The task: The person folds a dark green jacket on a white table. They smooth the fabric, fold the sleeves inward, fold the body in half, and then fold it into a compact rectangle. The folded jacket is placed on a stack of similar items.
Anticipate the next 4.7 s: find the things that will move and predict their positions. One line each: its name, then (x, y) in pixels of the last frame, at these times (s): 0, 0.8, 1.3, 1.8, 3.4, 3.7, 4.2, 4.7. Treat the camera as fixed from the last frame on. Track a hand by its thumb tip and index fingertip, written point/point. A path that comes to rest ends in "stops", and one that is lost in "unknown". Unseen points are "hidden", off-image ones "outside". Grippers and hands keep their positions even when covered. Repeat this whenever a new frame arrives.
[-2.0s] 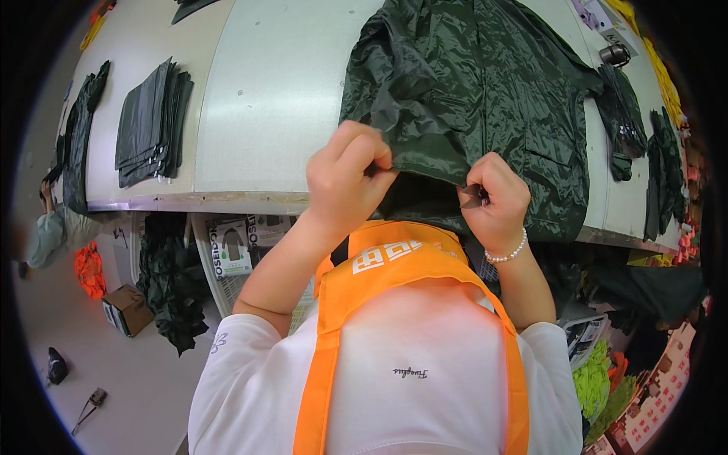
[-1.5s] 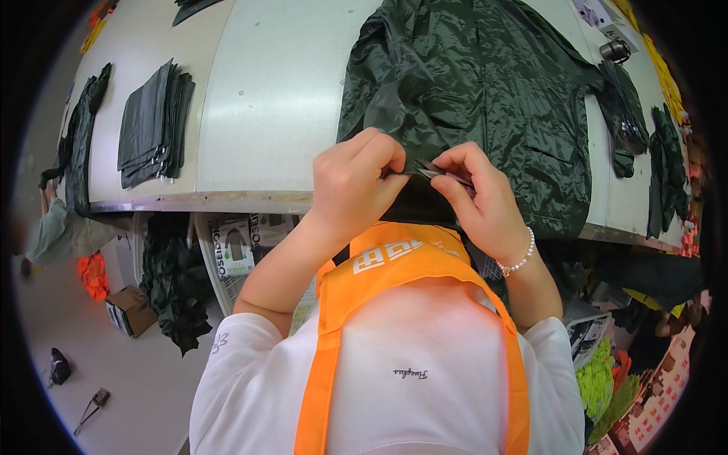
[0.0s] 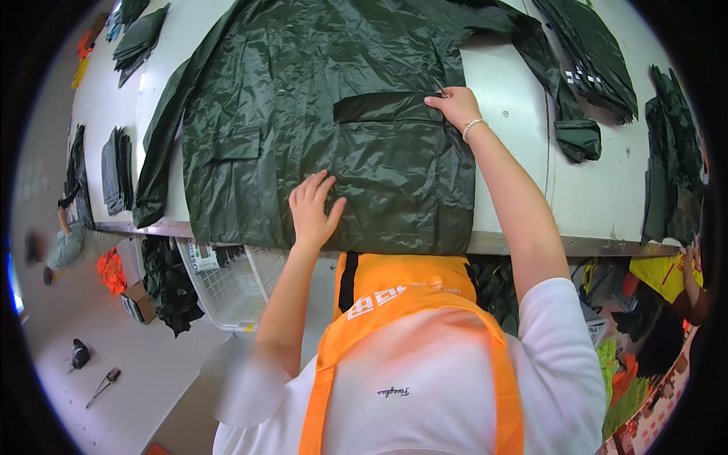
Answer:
dark green jacket: (330, 119) (330, 115) (321, 129) (319, 136) (327, 120) (326, 127) (329, 136) (321, 157)
small thread snips: (441, 91) (540, 129) (366, 110) (349, 127) hidden (504, 158) (528, 215) (490, 195)
left hand: (341, 199)/(331, 175) (341, 147)/(341, 115) (341, 123)/(329, 120) (332, 131)/(328, 127) (327, 210)/(318, 215) (422, 175)/(416, 140) (409, 171)/(426, 152) (425, 229)/(423, 194)
right hand: (424, 101)/(436, 100) (520, 127)/(538, 115) (358, 113)/(353, 107) (356, 135)/(356, 124) (571, 136)/(582, 137) (517, 153)/(510, 145) (492, 199)/(501, 178) (463, 190)/(467, 192)

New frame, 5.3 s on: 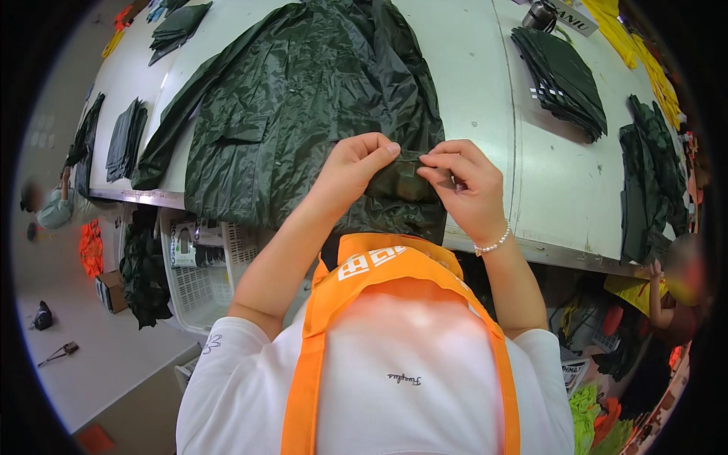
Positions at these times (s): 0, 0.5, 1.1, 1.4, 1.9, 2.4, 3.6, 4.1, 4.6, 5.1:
small thread snips: (453, 180) (452, 171) (440, 167) (437, 166) (454, 167) (454, 177) (441, 181) (490, 143) (474, 158) hidden
left hand: (394, 147)/(393, 160) (414, 179)/(411, 167) (414, 170)/(410, 161) (414, 170)/(411, 162) (414, 174)/(419, 154) (406, 178)/(391, 170) (405, 155)/(376, 139) (379, 111)/(371, 112) (360, 115)/(347, 99) (391, 145)/(380, 116)
right hand: (427, 176)/(429, 159) (432, 167)/(438, 157) (435, 172)/(442, 164) (433, 171)/(441, 161) (430, 183)/(430, 163) (432, 179)/(443, 172) (415, 208)/(424, 175) (447, 149)/(462, 148) (455, 148)/(471, 151) (409, 135)/(425, 129)

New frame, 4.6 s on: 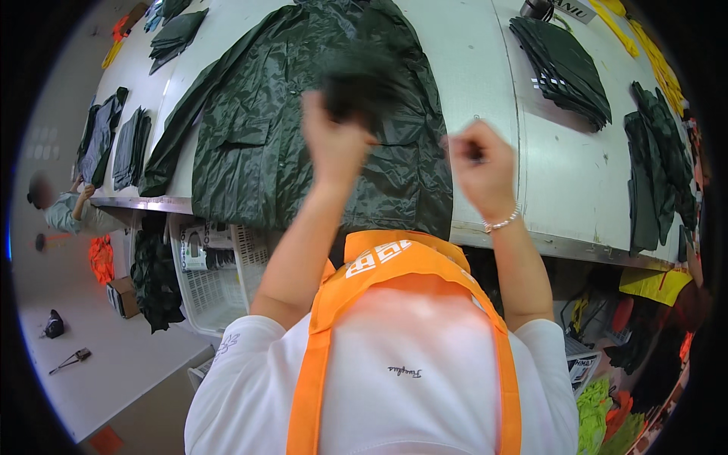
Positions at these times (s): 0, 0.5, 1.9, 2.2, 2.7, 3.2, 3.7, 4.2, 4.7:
dark green jacket: (318, 116) (316, 120) (317, 120) (320, 120) (315, 119) (312, 112) (311, 103) (309, 119) (307, 105)
small thread snips: (473, 151) hidden (483, 199) (510, 199) (527, 186) (439, 111) (377, 74) (347, 151) (327, 156)
left hand: (356, 115)/(343, 99) (389, 142)/(376, 114) (377, 161)/(389, 135) (373, 154)/(386, 136) (375, 184)/(360, 155) (274, 212)/(258, 183) (295, 77)/(282, 59) (300, 163)/(311, 139) (308, 156)/(308, 149)
right hand: (454, 142)/(469, 144) (406, 132)/(422, 125) (464, 180)/(471, 171) (494, 184)/(499, 169) (523, 180)/(528, 167) (392, 229)/(388, 204) (391, 85)/(392, 67) (360, 156)/(358, 144) (329, 163)/(333, 169)

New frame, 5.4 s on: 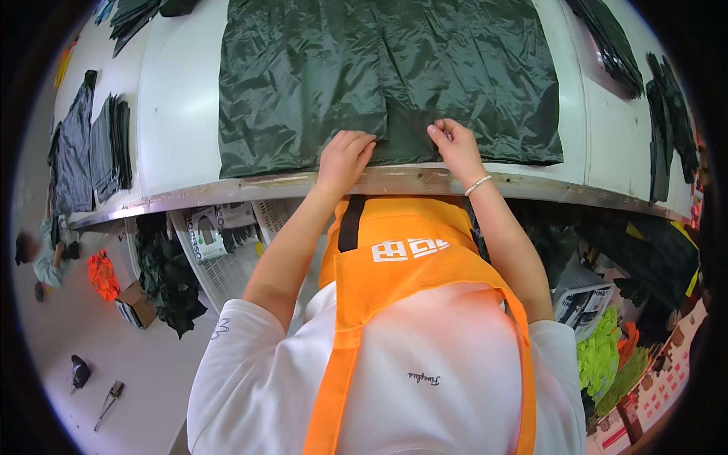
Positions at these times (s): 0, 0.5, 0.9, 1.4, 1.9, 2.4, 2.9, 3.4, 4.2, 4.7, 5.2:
dark green jacket: (387, 57) (373, 58) (364, 55) (410, 59) (421, 25) (392, 38) (554, 77) (334, 372) (86, 423) (247, 78) (257, 64)
small thread snips: (444, 131) (403, 142) (387, 141) (569, 113) (608, 100) (622, 108) stops
left hand: (373, 148)/(373, 140) (374, 147)/(373, 144) (369, 143)/(369, 142) (355, 217)/(349, 216) (448, 121)/(433, 79) (438, 40)/(406, 35) (563, 172)/(524, 147) outside (154, 405)/(153, 400) (206, 183)/(175, 176) (154, 139)/(128, 155)
right hand: (429, 128)/(431, 132) (406, 147)/(410, 136) (398, 144)/(397, 138) (558, 107)/(559, 102) (606, 104)/(609, 104) (533, 37)/(530, 27) (477, 87)/(470, 77) (518, 228)/(525, 210) unknown

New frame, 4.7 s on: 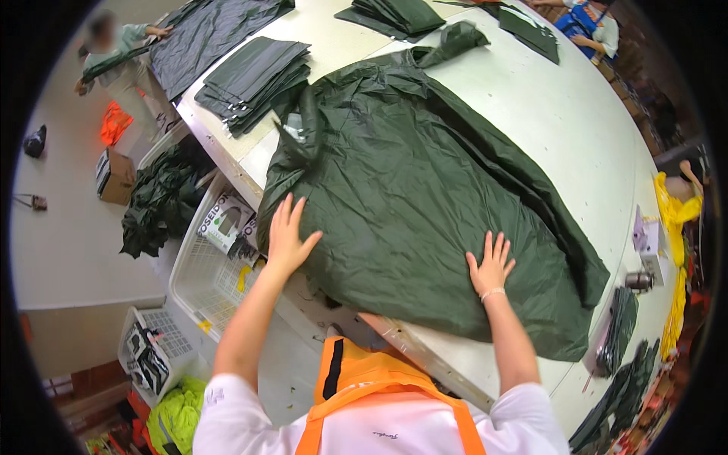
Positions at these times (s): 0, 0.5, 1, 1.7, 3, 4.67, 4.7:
dark green jacket: (421, 205) (425, 201) (427, 208) (472, 259) (529, 271) (417, 250) (420, 250)
left hand: (314, 232)/(300, 198) (296, 128)/(266, 109) (334, 113)/(320, 91) (346, 254)/(359, 219) (530, 204)/(540, 178) (228, 208)/(236, 211) (226, 198)/(236, 202)
right hand: (468, 253)/(491, 232) (470, 268)/(495, 251) (475, 263)/(495, 248) (532, 399)/(536, 407) (617, 248)/(625, 251) (503, 427)/(504, 419) (513, 422)/(514, 415)

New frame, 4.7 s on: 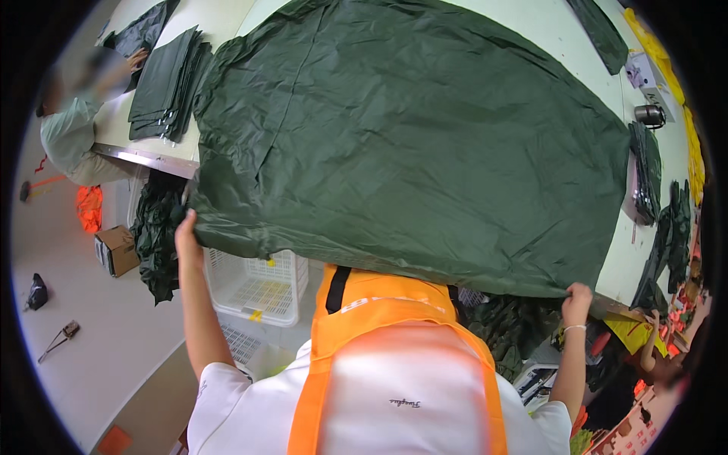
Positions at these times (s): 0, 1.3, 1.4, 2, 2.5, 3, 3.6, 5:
dark green jacket: (404, 148) (377, 95) (379, 100) (375, 88) (444, 99) (462, 111) (434, 88) (451, 177)
left hand: (197, 203)/(208, 200) (224, 121)/(216, 113) (225, 122)/(219, 114) (223, 125)/(223, 117) (362, 90)/(360, 58) (351, 92)/(351, 60) (340, 18)/outside (245, 148)/(240, 123)
right hand: (572, 298)/(571, 290) (347, 243)/(351, 232) (294, 235)/(304, 220) (513, 123)/(534, 128) (560, 154)/(561, 164) (539, 177)/(539, 177) (550, 106)/(549, 93) (565, 236)/(566, 228)

